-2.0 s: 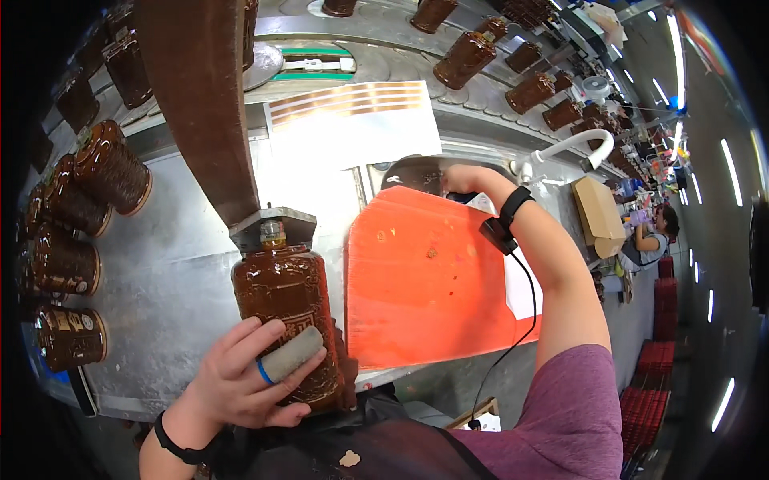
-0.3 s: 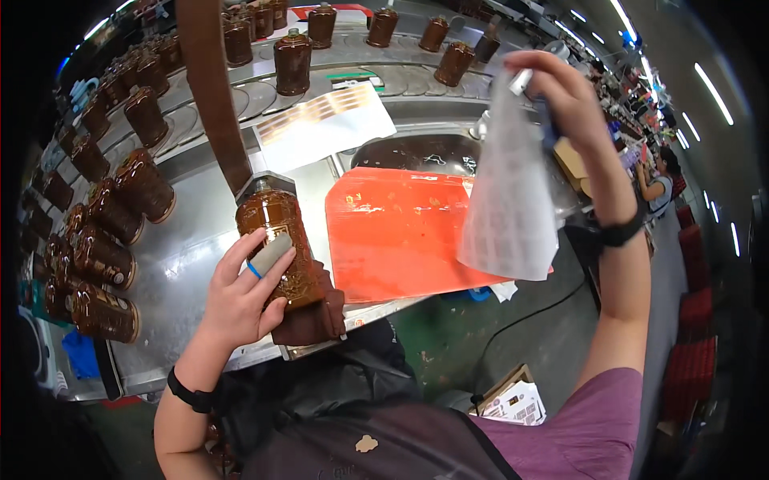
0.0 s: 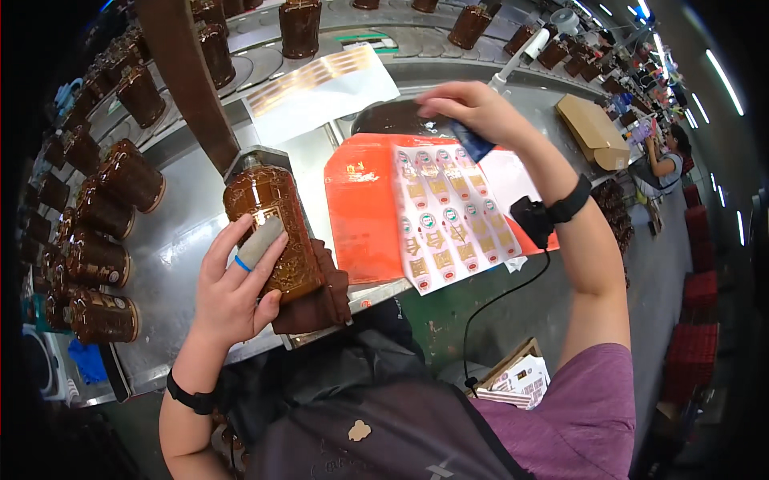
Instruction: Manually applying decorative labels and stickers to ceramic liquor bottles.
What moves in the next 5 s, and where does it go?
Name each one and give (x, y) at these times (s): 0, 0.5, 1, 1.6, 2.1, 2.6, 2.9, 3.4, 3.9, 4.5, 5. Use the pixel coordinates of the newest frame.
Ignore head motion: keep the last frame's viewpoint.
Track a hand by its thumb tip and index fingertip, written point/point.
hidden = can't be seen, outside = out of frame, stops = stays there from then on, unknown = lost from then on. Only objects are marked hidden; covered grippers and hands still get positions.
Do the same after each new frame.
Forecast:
white sheet of pink and gold decals: (454, 214) (438, 218) (436, 215) (439, 210) (442, 210) (492, 201) (480, 192) (392, 191) stops
dark blue squeegee: (472, 140) (536, 240) (520, 281) (523, 280) (506, 282) (554, 209) (592, 131) (458, 120) (466, 159) (464, 157) (472, 162)
gold-character decal label: (417, 254) (409, 259) (411, 255) (420, 248) (424, 248) (534, 124) (584, 211) (445, 163) stops
left hand: (277, 287)/(281, 239) (287, 298)/(274, 244) (296, 308)/(278, 248) (301, 315)/(285, 256) (307, 314)/(294, 258) (312, 321)/(307, 283) (311, 319)/(301, 276) (322, 313)/(311, 266) (321, 308)/(309, 262) (301, 289)/(265, 227) (306, 304)/(245, 235)
right hand: (433, 108)/(425, 109) (506, 220)/(522, 225) (510, 247)/(515, 258) (516, 241)/(519, 248) (491, 250)/(491, 262) (563, 195)/(571, 197) (529, 114)/(541, 111) (423, 120)/(427, 116) (435, 151)/(437, 141) (434, 147)/(440, 140) (440, 148)/(448, 148)

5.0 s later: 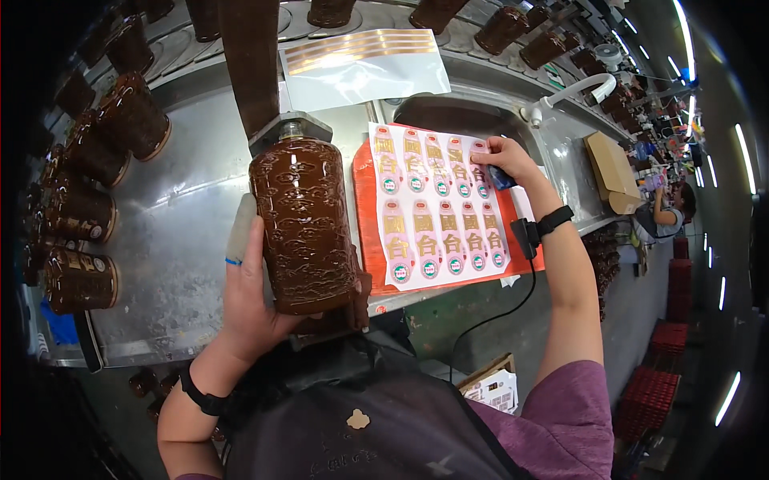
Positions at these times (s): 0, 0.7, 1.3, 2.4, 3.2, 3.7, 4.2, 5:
dark blue squeegee: (500, 176) (522, 178) (367, 234) (360, 221) (357, 220) (357, 221) (366, 222) (385, 277)
gold-character decal label: (481, 170) (496, 169) (299, 229) (312, 217) (305, 214) stops
left hand: (321, 302)/(265, 216) (320, 293)/(263, 209) (328, 309)/(247, 191) (324, 263)/(244, 171) (329, 258)/(242, 170) (315, 236)/(251, 165) (295, 218)/(251, 163) (295, 224)/(255, 165)
right hand: (472, 154)/(480, 156) (506, 138)/(500, 131) (323, 198)/(317, 183) (319, 185)/(315, 174) (312, 183)/(310, 171) (308, 184)/(308, 174) (324, 172)/(321, 139) (330, 238)/(343, 167)

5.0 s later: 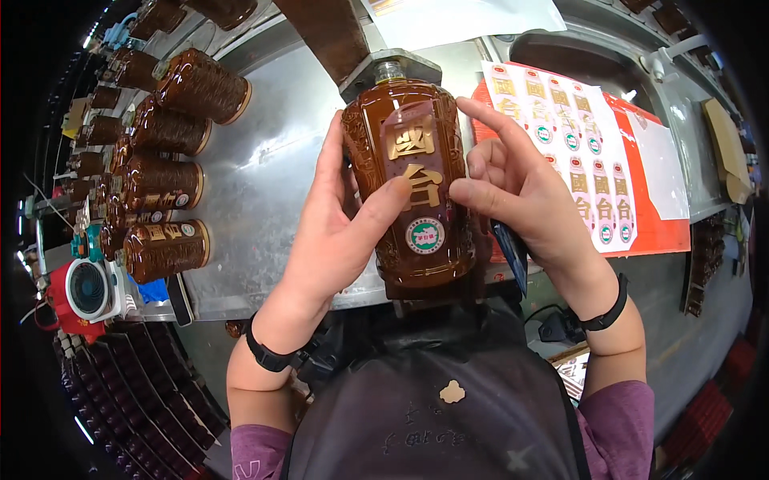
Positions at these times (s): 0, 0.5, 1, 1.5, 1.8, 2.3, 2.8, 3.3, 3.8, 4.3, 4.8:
dark blue squeegee: (509, 250) (507, 271) (524, 226) (511, 182) (487, 221) (492, 249) (468, 127) (498, 82) (472, 71) (439, 70) (421, 68)
gold-character decal label: (417, 174) (415, 172) (406, 168) (399, 168) (402, 168) (404, 169) (424, 171) (428, 173) stops
left hand: (405, 180)/(353, 112) (410, 186)/(355, 111) (416, 196)/(337, 119) (431, 213)/(328, 110) (407, 196)/(329, 111) (406, 196)/(331, 110) (389, 188)/(339, 104) (404, 128)/(386, 91) (414, 121)/(392, 95) (429, 131)/(390, 94) (428, 131)/(390, 96)
right hand: (449, 198)/(461, 111) (444, 219)/(458, 119) (504, 147)/(467, 142) (507, 195)/(497, 139) (505, 226)/(487, 209) (497, 257)/(482, 230) (459, 146)/(445, 109) (481, 78)/(480, 52) (454, 70)/(456, 49) (421, 78)/(419, 53) (408, 77)/(402, 54)

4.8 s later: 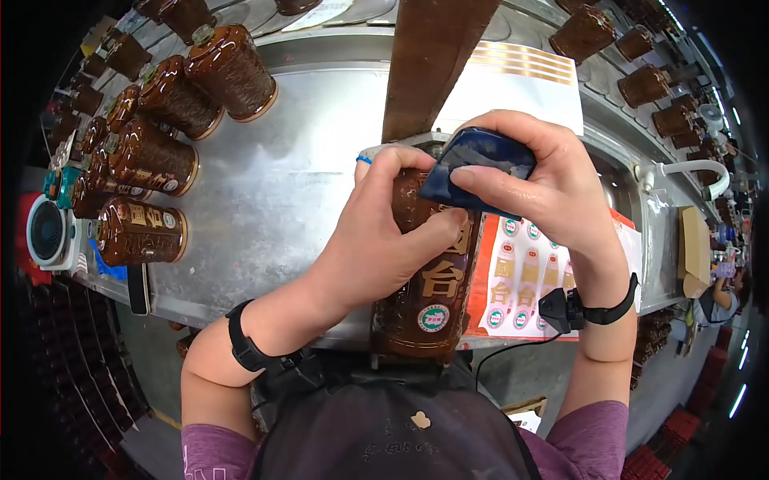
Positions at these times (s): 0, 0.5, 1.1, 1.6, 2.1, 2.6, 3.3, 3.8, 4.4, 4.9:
dark blue squeegee: (478, 169) (479, 154) (472, 159) (470, 156) (478, 152) (496, 184) (508, 189) (499, 192) (504, 156) (487, 150)
left hand: (456, 221)/(427, 170) (457, 219)/(426, 167) (448, 219)/(429, 168) (447, 216)/(426, 165) (448, 216)/(426, 165) (448, 211)/(429, 171) (443, 206)/(432, 170) (451, 258)/(426, 165) stops
right hand: (467, 177)/(463, 146) (461, 154)/(462, 129) (454, 163)/(455, 140) (455, 156)/(457, 133) (462, 154)/(467, 127) (474, 186)/(501, 167) (488, 186)/(509, 173) (484, 209)/(486, 177) (489, 167)/(493, 141) (468, 152)/(471, 136)

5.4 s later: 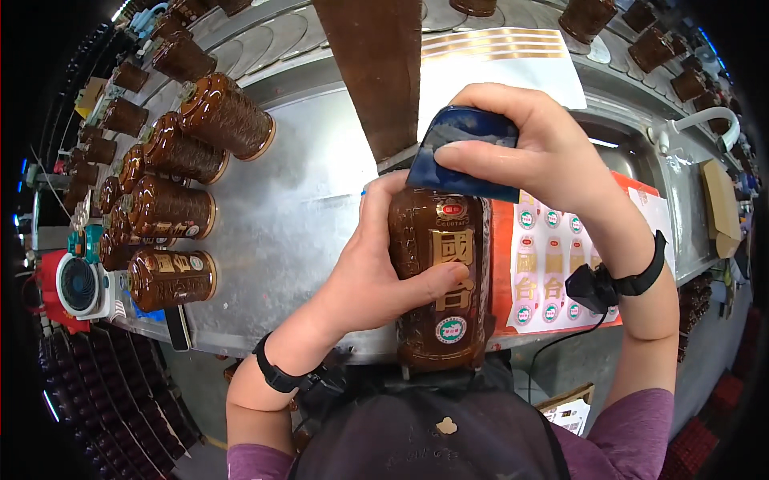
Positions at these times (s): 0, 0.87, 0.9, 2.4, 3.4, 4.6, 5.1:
dark blue squeegee: (466, 151) (483, 163) (486, 162) (482, 193) (470, 328) (465, 327) (474, 316)
gold-character decal label: (452, 272) (448, 270) (449, 270) (451, 268) (460, 264) (456, 254) (466, 257)
left hand: (461, 270)/(419, 178) (458, 267)/(418, 179) (458, 266)/(418, 179) (461, 267)/(418, 173) (452, 360)/(379, 211) (447, 352)/(378, 215) (461, 360)/(390, 219)
right hand: (447, 167)/(452, 145) (465, 167)/(472, 146) (467, 166)/(474, 147) (476, 217)/(471, 185) (498, 341)/(475, 322) (486, 358)/(465, 344) (500, 338)/(471, 308)

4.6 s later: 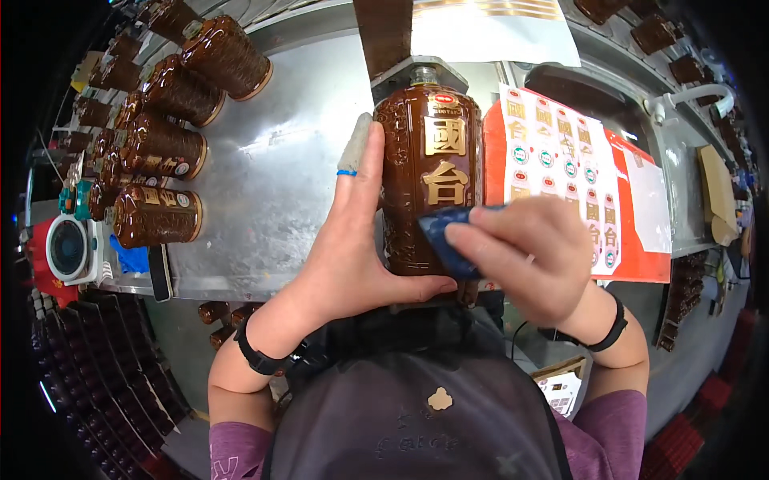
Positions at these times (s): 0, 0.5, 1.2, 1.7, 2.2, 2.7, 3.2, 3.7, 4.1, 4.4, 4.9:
dark blue squeegee: (457, 239) (466, 223) (500, 178) (488, 104) (468, 103) (454, 258) (453, 256) (517, 234) (487, 173) (434, 249) (481, 92)
gold-character decal label: (446, 166) (456, 163) (455, 168) (451, 170) (451, 168) (450, 167) (439, 167) (427, 166) (430, 165) (441, 176) (452, 173)
left hand: (436, 281)/(368, 123) (452, 286)/(379, 127) (448, 286)/(378, 122) (443, 287)/(378, 125) unknown
right hand: (480, 281)/(457, 252) (495, 253)/(462, 208) (503, 198)/(486, 173) (478, 115)/(480, 96) (468, 106)/(468, 81) (477, 258)/(450, 249) (479, 258)/(461, 240) (507, 248)/(517, 219) (481, 186)/(483, 152) (458, 266)/(450, 248) (475, 112)/(471, 83)

